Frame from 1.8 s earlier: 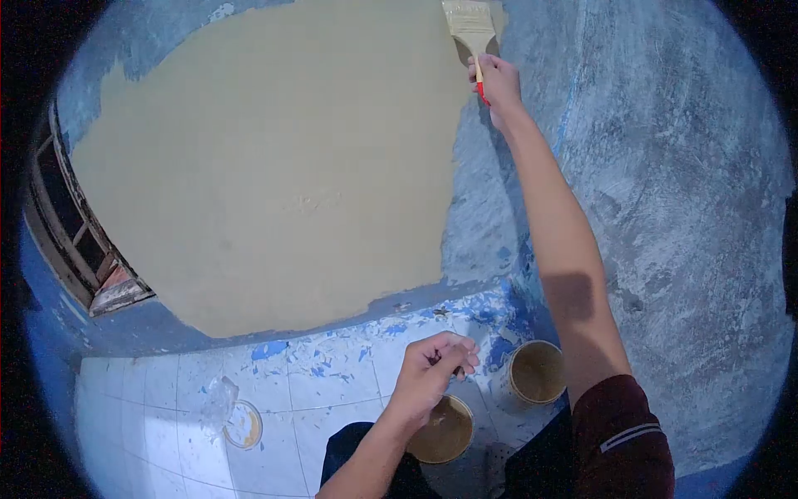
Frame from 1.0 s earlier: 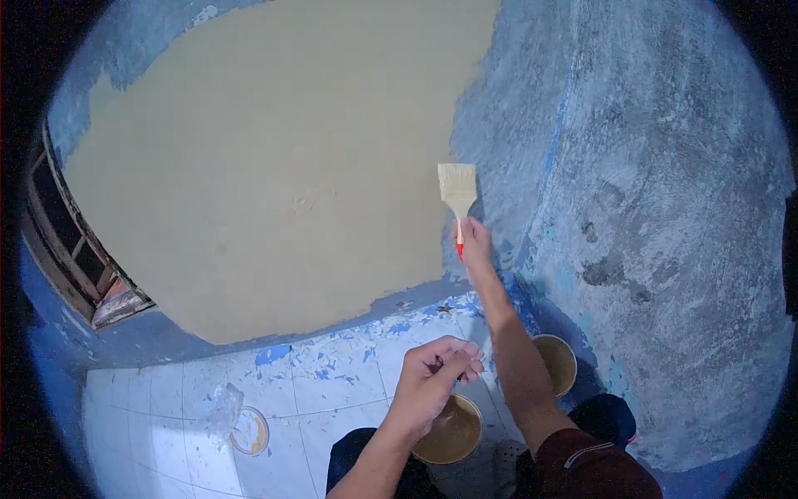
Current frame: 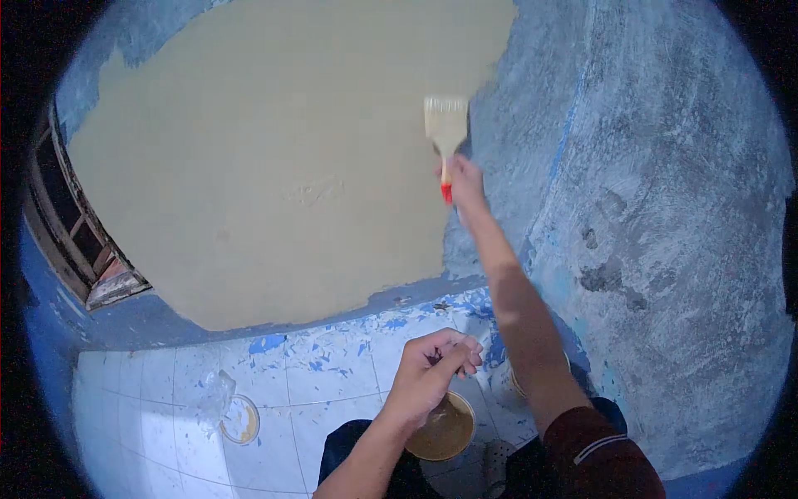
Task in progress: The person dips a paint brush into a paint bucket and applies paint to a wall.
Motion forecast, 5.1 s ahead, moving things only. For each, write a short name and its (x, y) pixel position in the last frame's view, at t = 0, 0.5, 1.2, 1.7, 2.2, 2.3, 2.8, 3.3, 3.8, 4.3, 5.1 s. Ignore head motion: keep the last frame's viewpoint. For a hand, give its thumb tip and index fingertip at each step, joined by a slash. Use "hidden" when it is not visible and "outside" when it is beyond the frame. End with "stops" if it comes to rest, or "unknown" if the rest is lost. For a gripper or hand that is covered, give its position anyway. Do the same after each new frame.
wide paint brush with red-tipped handle: (446, 141) (457, 184) (422, 66) (416, 278) (444, 57) (451, 30) (455, 81) (460, 101) (424, 62) (430, 276) hidden
left hand: (470, 344)/(478, 352) (468, 348)/(478, 355) (462, 342)/(470, 354) (454, 345)/(463, 356) (462, 341)/(470, 353) (461, 341)/(468, 352) (460, 343)/(467, 354) (461, 358)/(467, 370) (470, 354)/(477, 368) (472, 388)/(476, 393) (433, 338)/(424, 324)
right hand: (450, 159)/(439, 171) (457, 202)/(447, 212) (423, 81)/(410, 88) (423, 285)/(420, 295) (450, 75)/(436, 94) (455, 47)/(439, 57) (458, 100)/(443, 106) (463, 120)/(448, 129) (427, 82)/(415, 93) (432, 289)/(425, 303) (422, 320)/(412, 292)

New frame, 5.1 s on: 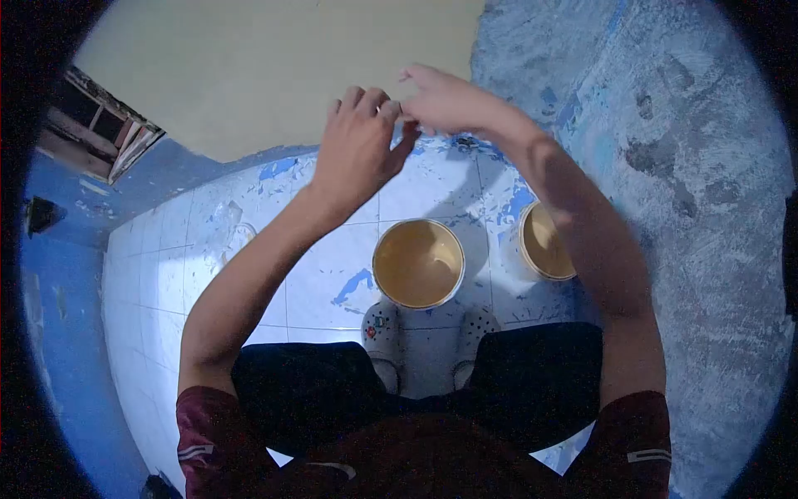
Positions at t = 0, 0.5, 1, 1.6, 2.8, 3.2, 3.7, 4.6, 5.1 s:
wide paint brush with red-tipped handle: hidden hidden (439, 173) (453, 163) (430, 256) (427, 266) (432, 266) (431, 265) (431, 254)
left hand: (406, 129)/(397, 110) (451, 151)/(439, 145) (457, 148)/(433, 146) (465, 199)/(477, 166) (425, 261)/(421, 253) (424, 270)/(418, 267) (429, 272)/(429, 267) (424, 270)/(422, 265) (422, 259)/(423, 251)
right hand: (401, 109)/(400, 83) (450, 137)/(438, 119) (448, 124)/(455, 114) (453, 167)/(466, 160) (457, 112)/(462, 114) (465, 116)/(469, 118) (470, 122)/(474, 120) (470, 128)/(478, 128) (475, 129)/(483, 129)

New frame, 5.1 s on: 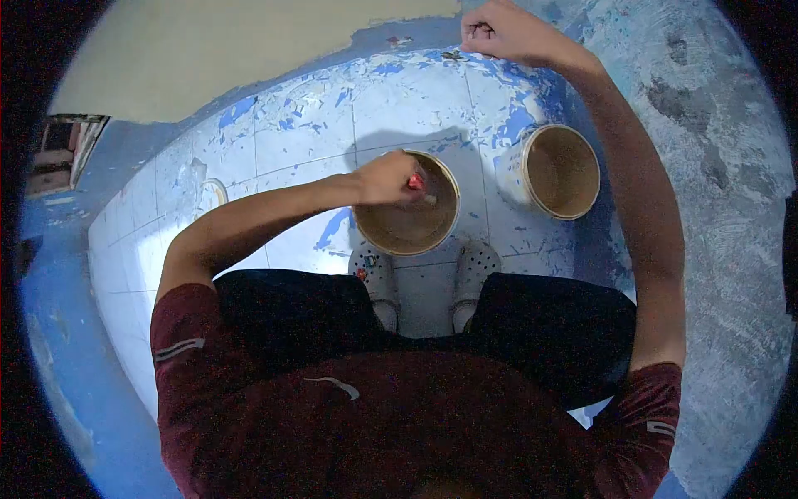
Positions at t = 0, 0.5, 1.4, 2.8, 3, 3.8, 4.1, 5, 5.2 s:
wide paint brush with red-tipped handle: (420, 191) (399, 162) (378, 176) (374, 190) (369, 189) (389, 207) (385, 201) (373, 188) (369, 194)
left hand: (410, 197)/(410, 188) (388, 116)/(388, 120) (364, 136)/(360, 145) (346, 163)/(348, 172) (346, 162)/(349, 172) (365, 172)/(368, 181) (351, 169)/(356, 180) (344, 166)/(345, 176) (342, 172)/(343, 178)
right hand: (473, 42)/(483, 42) (494, 67)/(503, 65) (524, 75)/(523, 71) (478, 79)/(477, 73) (462, 67)/(464, 60) unknown

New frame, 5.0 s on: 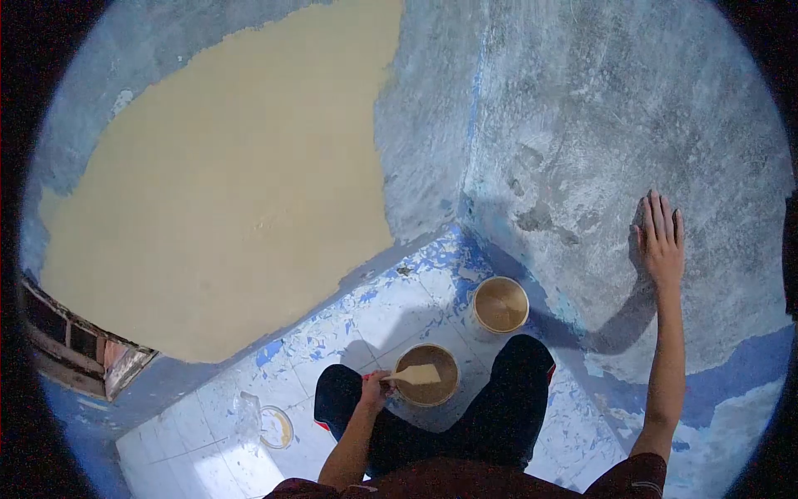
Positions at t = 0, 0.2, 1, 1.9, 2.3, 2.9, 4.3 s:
wide paint brush with red-tipped handle: (407, 374) (405, 378) (410, 381) (424, 377) (426, 379) (421, 384) (412, 382)
left hand: (385, 370)/(388, 374) (385, 373)/(386, 376) (391, 375)/(394, 378) (425, 388)/(418, 391) (426, 392)/(421, 391) (413, 385)/(409, 393) (390, 374)/(391, 386)

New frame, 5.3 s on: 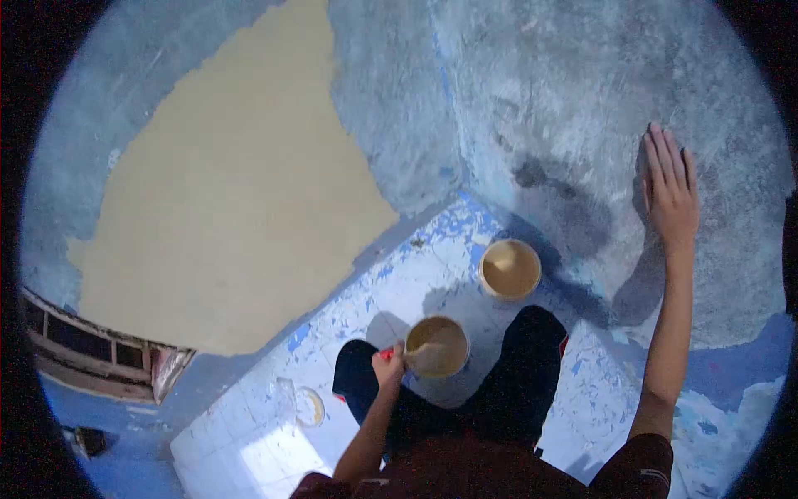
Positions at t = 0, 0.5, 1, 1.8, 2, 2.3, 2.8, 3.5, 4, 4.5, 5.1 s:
wide paint brush with red-tipped handle: (413, 354) (419, 341) (397, 340) (414, 345) (411, 347) (405, 346) (419, 333) (378, 194) (364, 59) (401, 59) (385, 62)
left hand: (399, 342)/(398, 362) (414, 335)/(406, 348) (405, 327)/(391, 341) (421, 338)/(409, 348) (414, 337)/(406, 347) (405, 333)/(399, 340) (393, 317)/(390, 327) (406, 303)/(409, 308) (432, 307)/(436, 308) (436, 317)/(440, 319) (431, 311)/(442, 322)
right hand: (651, 171)/(649, 135) (652, 172)/(652, 137) (549, 113)/(573, 86) (424, 334)/(408, 330) (423, 342)/(408, 333) (408, 349)/(399, 335) (414, 322)/(419, 312) (406, 178)/(399, 178) (400, 85)/(392, 75) (424, 88)/(417, 77) (397, 94)/(388, 88)

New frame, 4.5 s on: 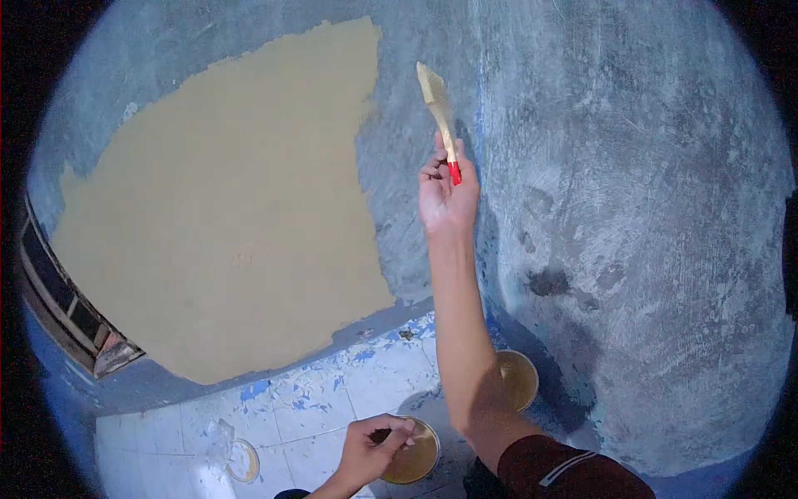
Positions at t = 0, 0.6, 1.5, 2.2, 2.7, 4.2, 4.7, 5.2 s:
wide paint brush with red-tipped handle: (440, 115) (423, 114) (389, 131) (401, 158) (399, 196) (397, 215) (396, 245) (383, 196)
left hand: (408, 425)/(412, 428) (403, 418)/(413, 432) (342, 402)/(376, 425) (359, 413)/(384, 438) (358, 417)/(386, 435) (358, 430)/(382, 445) (357, 426)/(380, 443) (354, 426)/(377, 441)
right hand: (458, 153)/(453, 140) (426, 152)/(418, 145) (397, 145)/(390, 162) (407, 175)/(403, 192) (405, 207)/(403, 223) (402, 231)/(402, 246) (401, 254)/(405, 264) (391, 214)/(393, 228)

